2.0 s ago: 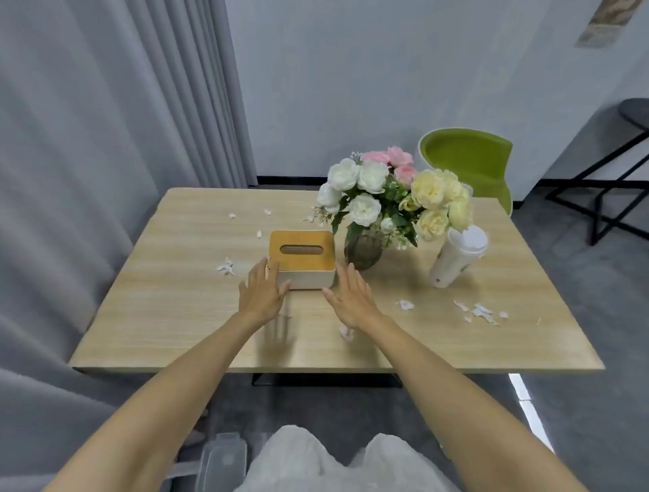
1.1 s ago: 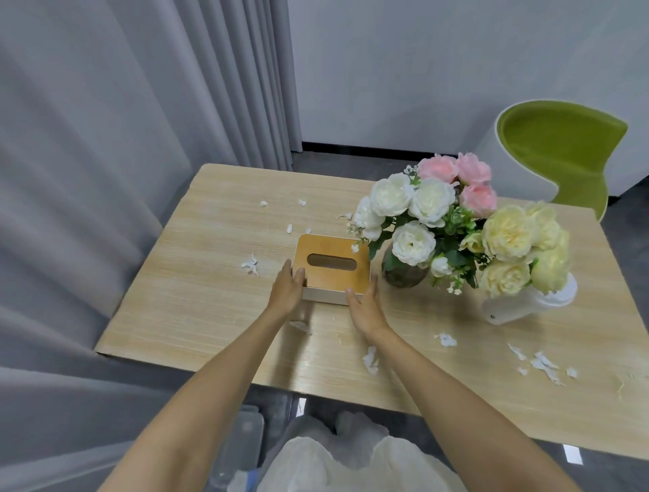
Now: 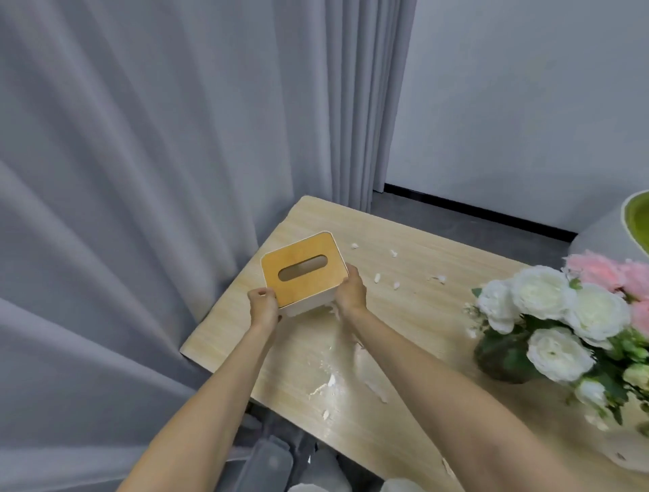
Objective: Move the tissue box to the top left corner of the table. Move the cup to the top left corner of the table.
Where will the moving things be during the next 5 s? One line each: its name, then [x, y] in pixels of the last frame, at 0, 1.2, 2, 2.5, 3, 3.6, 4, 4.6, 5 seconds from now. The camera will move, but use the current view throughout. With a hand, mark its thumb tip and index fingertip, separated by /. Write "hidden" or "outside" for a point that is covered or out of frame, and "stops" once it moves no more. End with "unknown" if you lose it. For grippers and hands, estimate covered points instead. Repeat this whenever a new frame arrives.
white tissue box with yellow wooden lid: [304, 272] [272, 253] [273, 247] stops
white lidded paper cup: outside outside outside outside outside outside outside [395, 394] [259, 331]
left hand: [270, 291]/[270, 292] [255, 272]/[243, 264] [287, 275]/[283, 288] [441, 376]/[430, 377] [633, 482]/[605, 434] outside outside [390, 403]/[378, 371] [246, 338]/[239, 321]
right hand: [343, 278]/[339, 263] [297, 236]/[303, 227] [333, 264]/[343, 259] [461, 390]/[464, 382] outside outside outside [386, 414]/[420, 385] [251, 350]/[275, 317]

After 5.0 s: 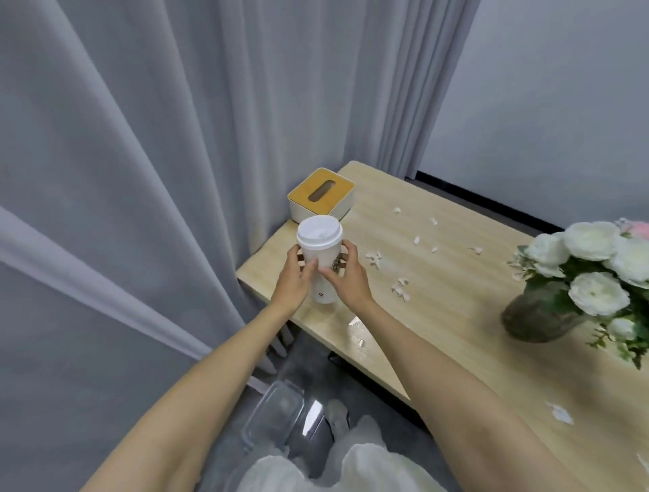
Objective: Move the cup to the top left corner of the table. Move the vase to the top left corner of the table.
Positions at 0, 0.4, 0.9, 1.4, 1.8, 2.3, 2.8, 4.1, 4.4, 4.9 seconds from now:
white lidded paper cup: [321, 256] [283, 236] [278, 234] stops
glass vase of roses: [563, 294] [563, 294] [563, 294] [563, 294] [563, 294] [563, 294] [563, 294] [549, 185] [484, 135] [410, 120]
left hand: [314, 256]/[306, 244] [276, 235]/[267, 230] [287, 245]/[262, 228] [280, 256]/[250, 240] [296, 292]/[284, 273] [456, 351]/[442, 315] [509, 333]/[498, 294] [513, 240]/[504, 199] [455, 192]/[442, 157] [389, 163]/[385, 139]
right hand: [316, 267]/[337, 245] [285, 247]/[296, 221] [283, 257]/[294, 221] [281, 266]/[295, 230] [319, 298]/[340, 262] [488, 388]/[528, 378] [544, 367]/[594, 350] [510, 253]/[539, 222] [455, 208]/[476, 176] [391, 165]/[410, 151]

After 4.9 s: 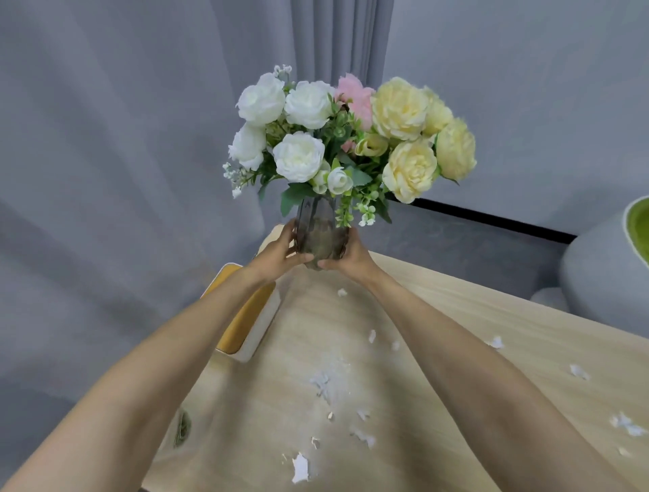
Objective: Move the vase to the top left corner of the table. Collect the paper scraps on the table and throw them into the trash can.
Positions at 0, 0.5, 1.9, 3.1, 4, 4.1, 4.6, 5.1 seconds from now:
glass vase of roses: [327, 198] [306, 211] [300, 222] stops
bunch of white paper scraps: hidden hidden hidden [361, 422] [393, 390] [379, 409] [395, 404] [386, 349]
left hand: [311, 257]/[301, 220] [292, 260]/[284, 230] [297, 285]/[289, 276] [332, 388]/[330, 385] [340, 379]/[345, 369] [341, 373]/[347, 370] [352, 361]/[352, 341] [344, 293]/[343, 288]
right hand: [313, 266]/[337, 231] [297, 265]/[312, 236] [315, 304]/[338, 273] [366, 440]/[369, 411] [393, 398]/[384, 388] [379, 417]/[372, 413] [388, 409]/[388, 408] [374, 349]/[373, 345]

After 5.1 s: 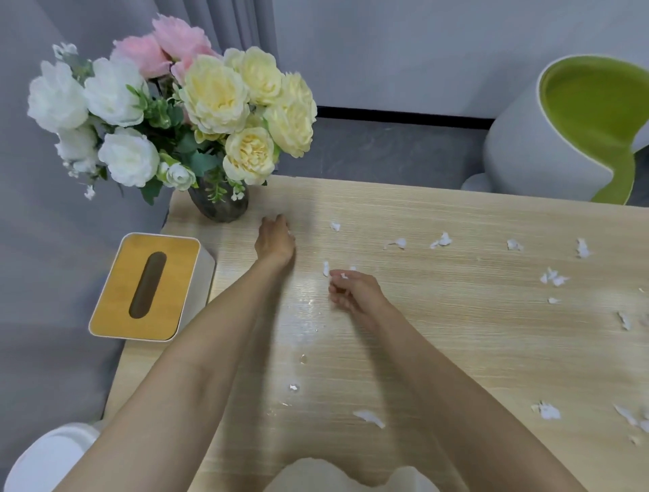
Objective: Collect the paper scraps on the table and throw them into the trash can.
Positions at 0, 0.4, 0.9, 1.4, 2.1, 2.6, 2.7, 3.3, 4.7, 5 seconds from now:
bunch of white paper scraps: [344, 278] [351, 283] [360, 294] [373, 296] [392, 297] [399, 300] [400, 304] [430, 319] [482, 330] [479, 334]
left hand: [285, 232]/[283, 226] [278, 233]/[282, 230] [363, 281]/[365, 286] [330, 268]/[332, 269] [342, 232]/[344, 233] [400, 293]/[406, 281] [399, 289]/[407, 285] [383, 267]/[394, 262] [480, 320]/[485, 315] [389, 271]/[373, 270]
right hand: [331, 282]/[330, 278] [355, 264]/[341, 273] [358, 270]/[340, 275] [374, 277]/[362, 285] [390, 282]/[383, 284] [396, 273]/[379, 274] [395, 276]/[382, 280] [423, 295]/[417, 298] [472, 307]/[470, 316] [465, 313]/[462, 321]

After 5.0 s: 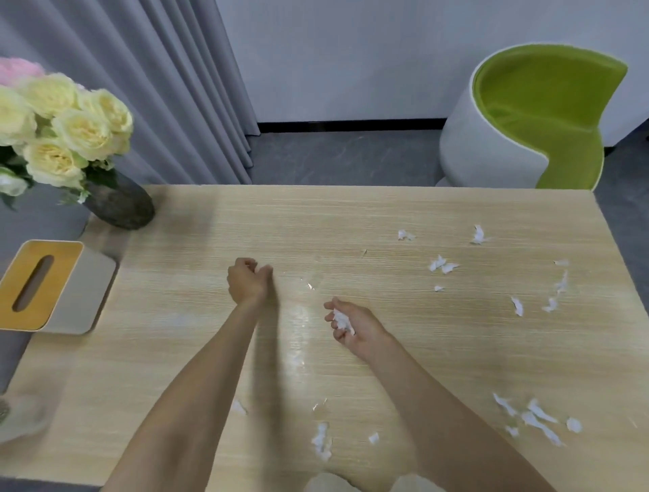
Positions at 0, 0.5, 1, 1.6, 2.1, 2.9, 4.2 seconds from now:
bunch of white paper scraps: [343, 322] [343, 324] [335, 328] [318, 357] [311, 395] [330, 458] [445, 481]
left hand: [270, 265]/[258, 265] [267, 264]/[256, 267] [292, 285]/[290, 294] [283, 341]/[284, 348] [239, 403]/[229, 402] [310, 460]/[303, 460] [372, 432]/[365, 435]
right hand: [332, 301]/[326, 309] [333, 305]/[326, 312] [327, 307]/[316, 315] [310, 332]/[296, 347] [301, 373]/[288, 388] [316, 428]/[304, 429] [435, 450]/[424, 460]

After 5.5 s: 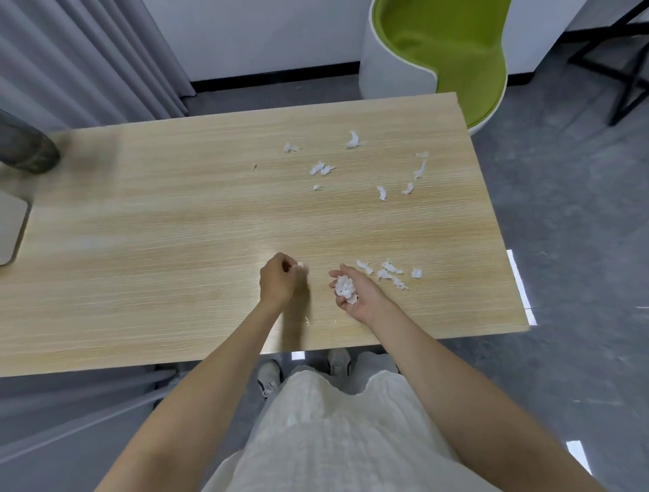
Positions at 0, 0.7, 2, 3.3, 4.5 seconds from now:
bunch of white paper scraps: [346, 289] [316, 263] [316, 209] [333, 221] [354, 238]
left hand: [298, 266]/[296, 267] [300, 241]/[307, 239] [290, 147]/[291, 142] [329, 188]/[327, 179] [316, 179]/[313, 180]
right hand: [339, 267]/[331, 278] [303, 241]/[300, 248] [315, 193]/[305, 196] [333, 205]/[328, 206] [351, 219]/[344, 225]

